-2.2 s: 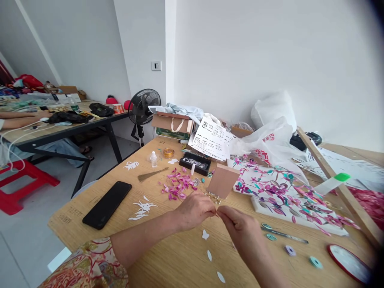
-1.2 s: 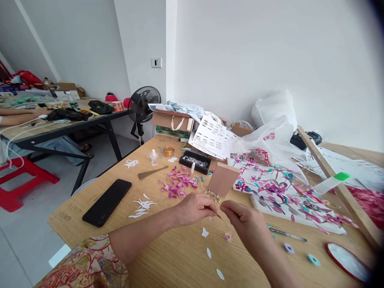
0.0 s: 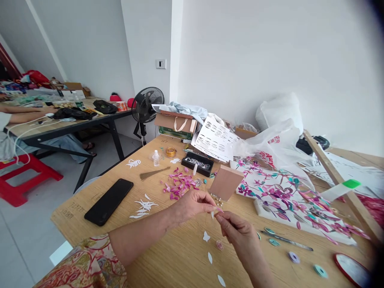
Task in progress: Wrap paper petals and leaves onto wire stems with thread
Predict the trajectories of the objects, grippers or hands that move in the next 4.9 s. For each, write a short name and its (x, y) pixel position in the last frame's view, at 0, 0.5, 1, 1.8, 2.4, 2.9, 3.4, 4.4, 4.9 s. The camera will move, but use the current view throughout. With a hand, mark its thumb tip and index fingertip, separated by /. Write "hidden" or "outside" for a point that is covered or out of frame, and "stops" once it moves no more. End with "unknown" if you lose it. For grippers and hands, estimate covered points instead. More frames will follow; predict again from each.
pink and white paper petal on wire: (215, 211) (217, 222) (214, 209) (217, 213) (214, 213) (208, 199) (193, 176) (159, 148) (171, 154)
pink thread spool: (220, 245) (220, 245) (220, 245) (220, 245) (220, 245) (220, 245) (220, 245) (205, 208) hidden
pale pink thread strand: hidden hidden hidden hidden hidden hidden (203, 186) (185, 183) (208, 201)
left hand: (219, 209)/(217, 209) (220, 221)/(222, 224) (216, 206)/(216, 208) (219, 212)/(217, 212) (216, 213)/(213, 213) (209, 197)/(209, 198) (191, 175)/(190, 175) (159, 143)/(157, 142) (171, 153)/(169, 153)
right hand: (217, 215)/(214, 222) (227, 214)/(225, 222) (213, 219)/(210, 223) (222, 209)/(222, 214) (226, 209)/(226, 213) (216, 202)/(217, 209) (217, 193)/(216, 199) (207, 222)/(205, 227) (240, 236)/(237, 241)

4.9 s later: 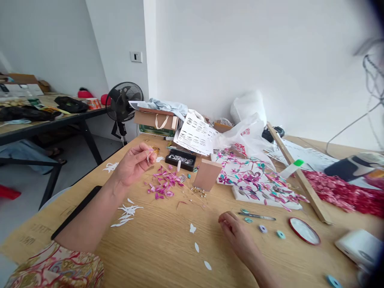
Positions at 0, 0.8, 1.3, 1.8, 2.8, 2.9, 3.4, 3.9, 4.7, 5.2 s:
pink and white paper petal on wire: (151, 154) (164, 164) (148, 152) (145, 149) (133, 143) (132, 142) (123, 138) stops
pale pink thread strand: (191, 196) (206, 198) (202, 193) (198, 193) (195, 190) (196, 190) (193, 189) (193, 189) (201, 194) (201, 195)
left hand: (151, 153)/(148, 153) (164, 163)/(161, 163) (148, 151)/(147, 150) (145, 149)/(144, 148) (133, 142)/(132, 140) (132, 142)/(131, 139) (124, 139)/(123, 135) stops
right hand: (221, 222)/(219, 227) (249, 236)/(246, 236) (261, 245)/(256, 245) (252, 238)/(251, 244) (261, 241)/(257, 245) (260, 241)/(258, 248) (265, 242)/(264, 250) (262, 242)/(266, 254) (273, 245)/(270, 253) (273, 245)/(273, 257)

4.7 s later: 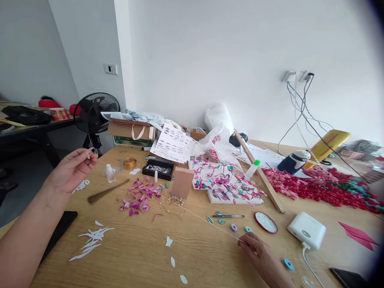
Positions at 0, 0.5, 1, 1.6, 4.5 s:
pink and white paper petal on wire: (91, 152) (90, 153) (94, 153) (87, 152) (161, 189)
pale pink thread strand: (173, 202) (174, 203) (175, 203) (172, 202) (180, 234)
left hand: (91, 155)/(90, 150) (90, 154)/(90, 151) (93, 155)/(94, 151) (85, 154)/(87, 150) (164, 186)/(161, 189)
right hand: (240, 241)/(239, 250) (240, 240)/(242, 253) (246, 244)/(243, 252) (250, 245)/(252, 253) unknown

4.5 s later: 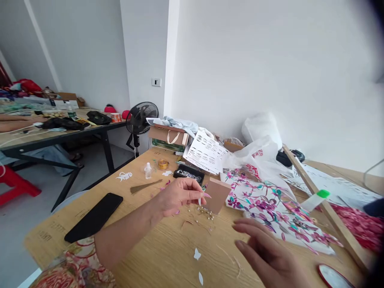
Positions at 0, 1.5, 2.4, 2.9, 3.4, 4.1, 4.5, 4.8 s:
pink and white paper petal on wire: (203, 197) (198, 199) (203, 203) (204, 205) (205, 205) (204, 205) stops
pale pink thread strand: (223, 251) hidden hidden hidden (282, 284) (276, 281) (271, 279) (270, 279)
left hand: (206, 194)/(202, 196) (199, 194)/(198, 196) (202, 200)/(201, 203) (203, 202)/(203, 207) (204, 202)/(206, 207) (205, 201)/(205, 207) (204, 203)/(204, 206) (202, 203)/(202, 206)

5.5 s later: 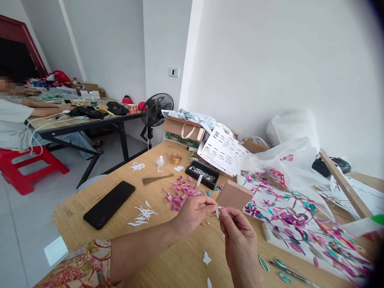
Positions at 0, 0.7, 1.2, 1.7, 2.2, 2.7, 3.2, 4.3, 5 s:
pink and white paper petal on wire: (218, 210) (215, 211) (212, 207) (214, 213) (215, 216) (217, 238) (215, 225) (221, 233) (221, 244)
left hand: (217, 206)/(219, 210) (216, 208)/(217, 212) (211, 204)/(211, 209) (211, 217)/(208, 222) (216, 214)/(214, 217) (218, 236)/(216, 238) (216, 224)/(214, 230) (223, 231)/(219, 233) (225, 241)/(220, 242)
right hand: (222, 212)/(221, 212) (218, 212)/(218, 213) (212, 212)/(209, 215) (213, 221)/(209, 226) (213, 227)/(211, 230) (225, 226)/(222, 233) (222, 237)/(217, 238) (222, 230)/(218, 234) (224, 232)/(219, 236)

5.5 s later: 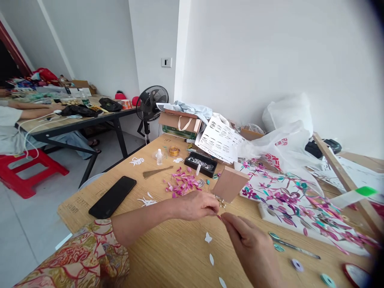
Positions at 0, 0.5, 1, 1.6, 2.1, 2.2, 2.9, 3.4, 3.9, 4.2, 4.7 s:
pink and white paper petal on wire: (218, 215) (218, 208) (220, 225) (219, 221) (219, 210) (219, 212) (221, 208) (220, 208) (220, 216) (216, 206) (214, 206)
left hand: (218, 214)/(217, 220) (221, 208)/(219, 210) (223, 224)/(219, 225) (220, 218)/(219, 222) (221, 208)/(218, 210) (219, 210)/(218, 213) (221, 206)/(222, 210) (218, 206)/(223, 210) (225, 212)/(223, 213) (218, 204)/(219, 206) (215, 202)/(217, 205)
right hand: (224, 220)/(218, 222) (217, 218)/(215, 224) (227, 213)/(224, 218) (230, 219)/(226, 222) (219, 224)/(215, 229) (221, 225)/(218, 229) (222, 221)/(218, 225) (220, 220)/(216, 225) (225, 207)/(223, 212) (220, 209)/(216, 212) (214, 210)/(214, 211)

